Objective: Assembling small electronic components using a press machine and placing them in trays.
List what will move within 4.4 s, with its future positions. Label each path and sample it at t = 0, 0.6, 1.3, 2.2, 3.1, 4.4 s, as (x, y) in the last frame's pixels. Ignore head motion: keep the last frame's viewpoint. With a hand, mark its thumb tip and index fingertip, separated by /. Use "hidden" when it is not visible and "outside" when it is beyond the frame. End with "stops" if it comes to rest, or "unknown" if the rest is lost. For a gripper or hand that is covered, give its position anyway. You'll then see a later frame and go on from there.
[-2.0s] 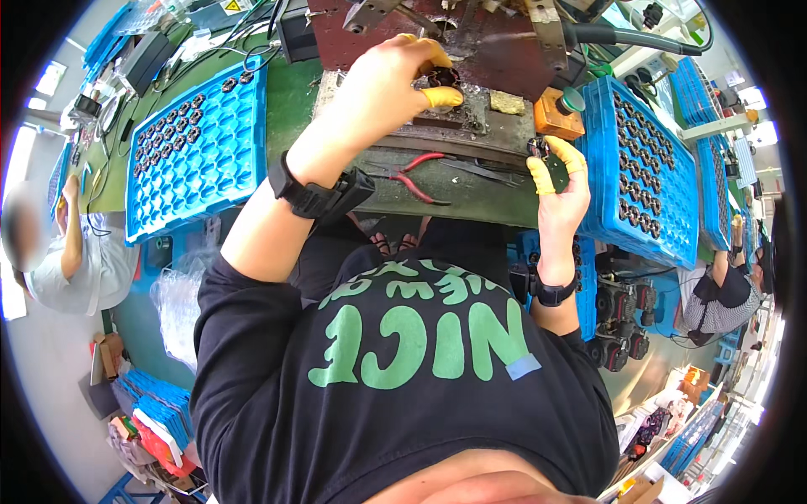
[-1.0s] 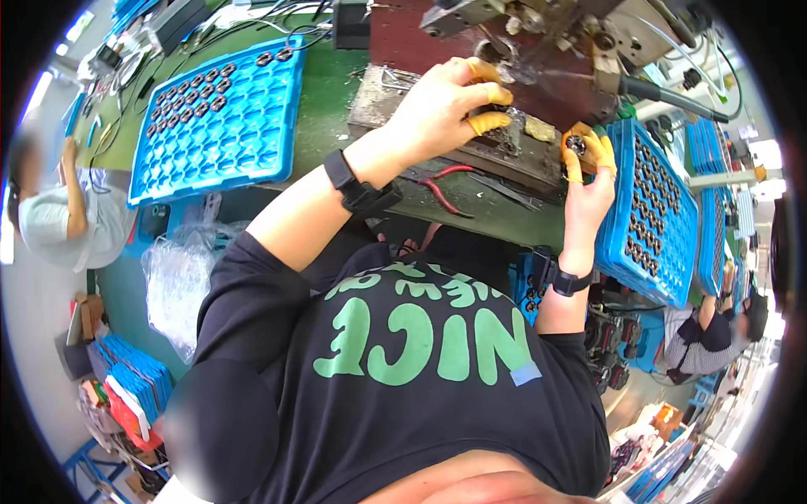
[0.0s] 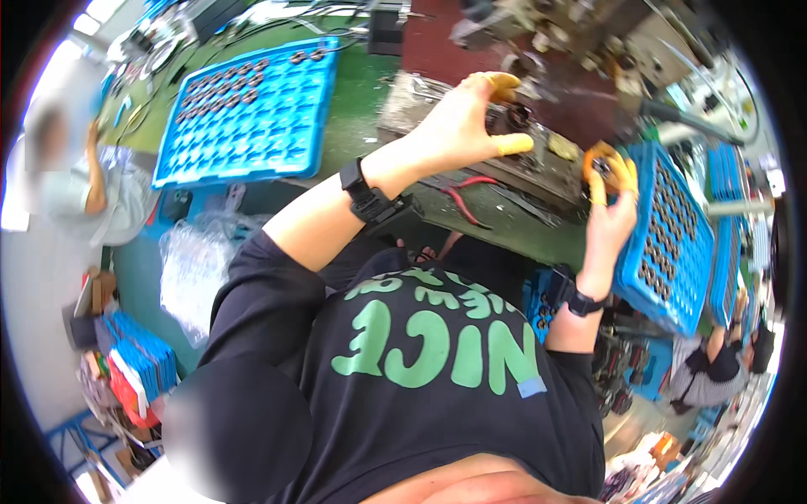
small black ring component with copper coils: (601, 166) (592, 191) (686, 243) hidden hidden hidden
small black ring component with copper coils: (517, 116) hidden hidden hidden hidden (585, 178)
small black ring component with copper coils: (298, 58) (283, 71) (268, 85) (309, 101) (301, 106) (511, 112)
left hand: (520, 139)/(507, 85) (313, 56)/(292, 51) (280, 87)/(279, 68) (316, 110)/(303, 93) (313, 112)/(293, 100) (517, 130)/(508, 96)
right hand: (593, 174)/(611, 163) (585, 205)/(603, 184) (681, 245)/(691, 231) (570, 215)/(600, 199) (570, 213)/(596, 198) (567, 198)/(591, 159)

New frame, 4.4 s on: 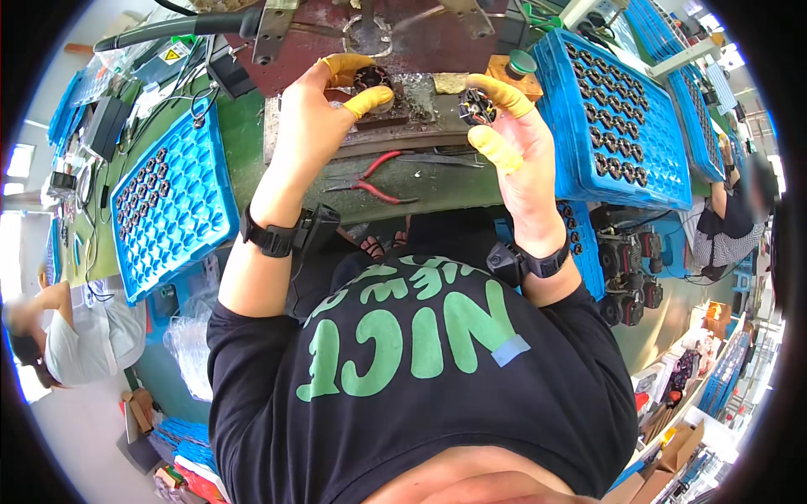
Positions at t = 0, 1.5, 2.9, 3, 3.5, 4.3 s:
small black ring component with copper coils: (475, 106) (499, 99) (650, 124) (649, 122) (657, 120) hidden
small black ring component with copper coils: (199, 122) (199, 122) (171, 143) (169, 150) (179, 182) (226, 174)
left hand: (389, 95)/(367, 67) (394, 107)/(354, 65) (174, 145)/(167, 132) (171, 152)/(165, 139) (187, 189)/(172, 174) (241, 179)/(223, 169)
right hand: (464, 137)/(473, 83) (484, 115)/(503, 79) (647, 132)/(651, 114) (646, 130)/(650, 112) (655, 118)/(662, 110) (478, 155)/(480, 131)

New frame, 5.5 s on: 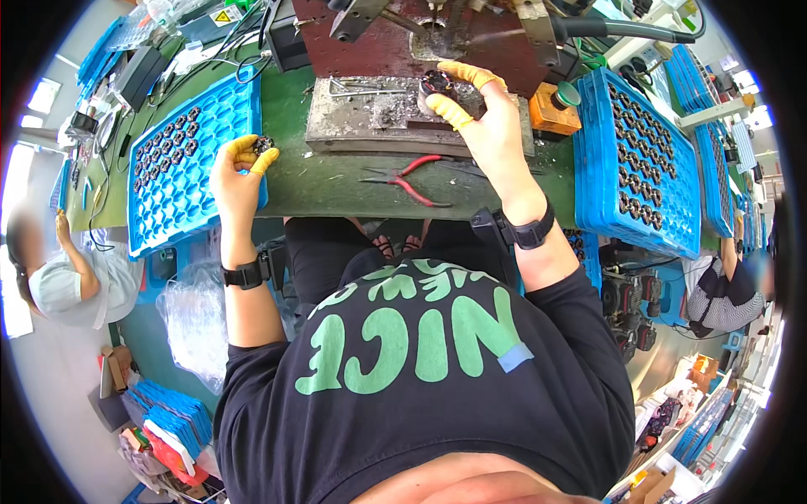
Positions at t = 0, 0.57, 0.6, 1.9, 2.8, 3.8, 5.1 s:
small black ring component with copper coils: (436, 83) (462, 87) (470, 92) (532, 182) hidden hidden (546, 183)
small black ring component with copper coils: (264, 146) (265, 144) (264, 146) (263, 149) (262, 150) (261, 152) (435, 80)
red-handled pliers: (403, 180) (403, 180) (403, 180) (458, 165) (511, 73) (505, 80) (398, 178)
left hand: (272, 154)/(255, 140) (276, 154)/(259, 139) (275, 155)/(258, 139) (275, 156)/(260, 137) (280, 159)/(263, 138) (277, 161)/(262, 139) (434, 99)/(421, 63)
right hand: (426, 107)/(447, 73) (451, 110)/(471, 73) (460, 115)/(479, 78) (447, 173)/(450, 159) (496, 77)/(508, 71) (493, 85)/(500, 76) (542, 192)/(555, 172)

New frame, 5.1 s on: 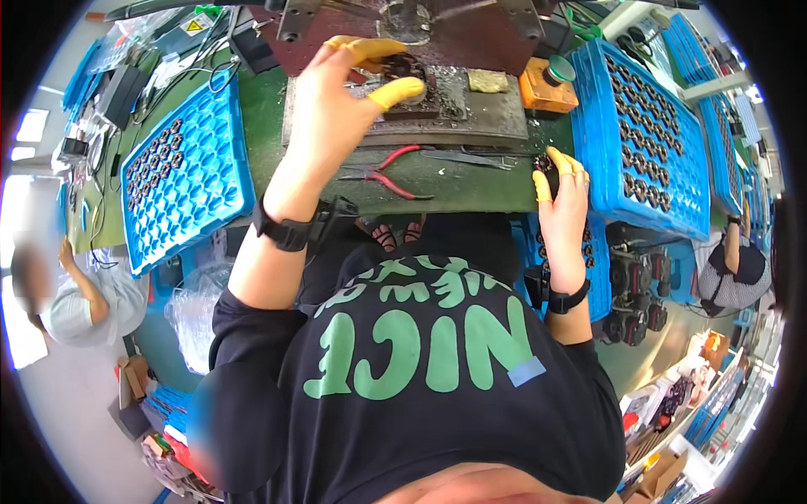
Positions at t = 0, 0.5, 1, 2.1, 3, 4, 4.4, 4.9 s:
small black ring component with copper coils: (545, 164) (544, 160) (543, 159) (534, 151) (533, 155) (551, 285) (546, 276) hidden
small black ring component with copper coils: (401, 68) (410, 71) (417, 73) hidden hidden hidden hidden (410, 67)
small black ring component with copper coils: (175, 160) (175, 160) (175, 160) hidden (169, 165) hidden hidden (216, 151)
left hand: (410, 86)/(393, 48) (430, 92)/(407, 50) (429, 89)/(419, 56) (343, 72)/(346, 57) (172, 171)/(165, 167) (139, 173)/(133, 165) (169, 169)/(160, 156) (226, 157)/(208, 144)
right hand: (541, 174)/(554, 152) (538, 169)/(553, 149) (537, 168)/(555, 149) (509, 157)/(539, 142) (520, 165)/(547, 146) (544, 285)/(554, 283) (543, 278)/(552, 277) (540, 205)/(530, 192)

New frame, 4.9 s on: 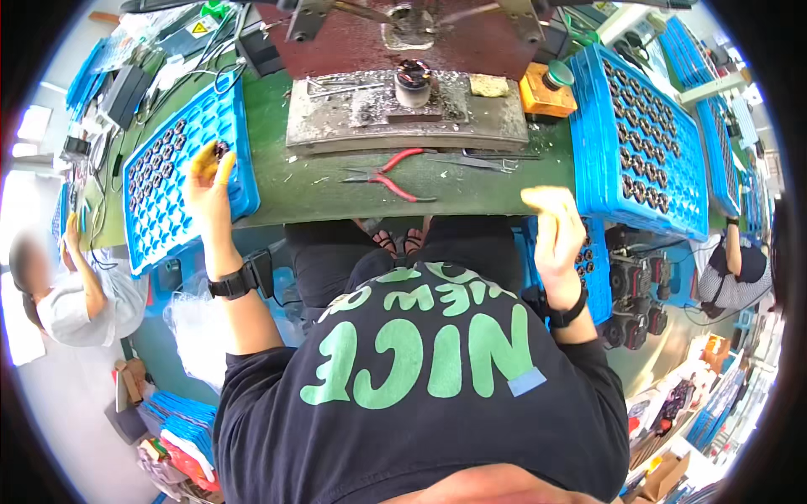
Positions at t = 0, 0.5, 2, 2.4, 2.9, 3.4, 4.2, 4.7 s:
small black ring component with copper coils: (412, 72) (445, 62) (516, 156) (490, 130) (452, 100) stops
small black ring component with copper coils: (219, 152) (236, 149) (414, 73) (411, 81) (419, 76) (414, 80) (423, 78) (422, 88)
left hand: (229, 159)/(211, 146) (246, 157)/(229, 142) (432, 94)/(426, 63) (427, 98)/(426, 71) (424, 98)/(426, 73) (425, 98)/(423, 66) (415, 87)/(407, 51) (412, 91)/(425, 64)
right hand: (541, 207)/(531, 195) (434, 87)/(452, 52) (501, 168)/(527, 144) (470, 149)/(491, 108) (435, 124)/(454, 78) (430, 120)/(451, 75) (433, 113)/(451, 67) (436, 115)/(452, 71)

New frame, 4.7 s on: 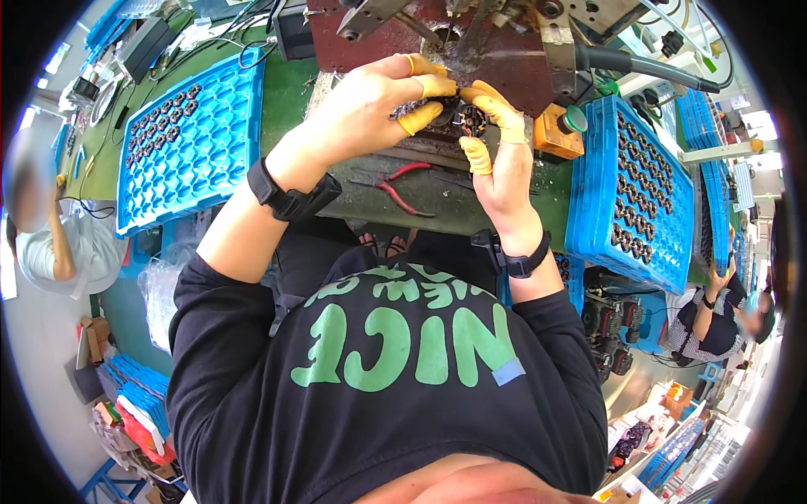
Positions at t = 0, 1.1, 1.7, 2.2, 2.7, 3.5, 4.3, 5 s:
small black ring component with copper coils: (469, 121) (581, 153) (574, 143) (472, 133) (469, 129) (544, 152) (568, 133) (636, 203)
small black ring component with copper coils: (443, 107) (438, 96) (458, 99) (441, 97) (442, 104) (440, 94) (462, 95) hidden
left hand: (436, 111)/(455, 88) (446, 118)/(438, 75) (209, 122)/(211, 107) (446, 114)/(448, 80) (445, 116)/(452, 83) (447, 117)/(454, 96) (222, 113)/(219, 98) (183, 111)/(178, 105)
right hand: (454, 139)/(479, 100) (570, 158)/(593, 143) (566, 152)/(584, 135) (456, 156)/(484, 116) (451, 152)/(481, 112) (532, 161)/(553, 135) (563, 142)/(580, 121) (622, 213)/(642, 200)

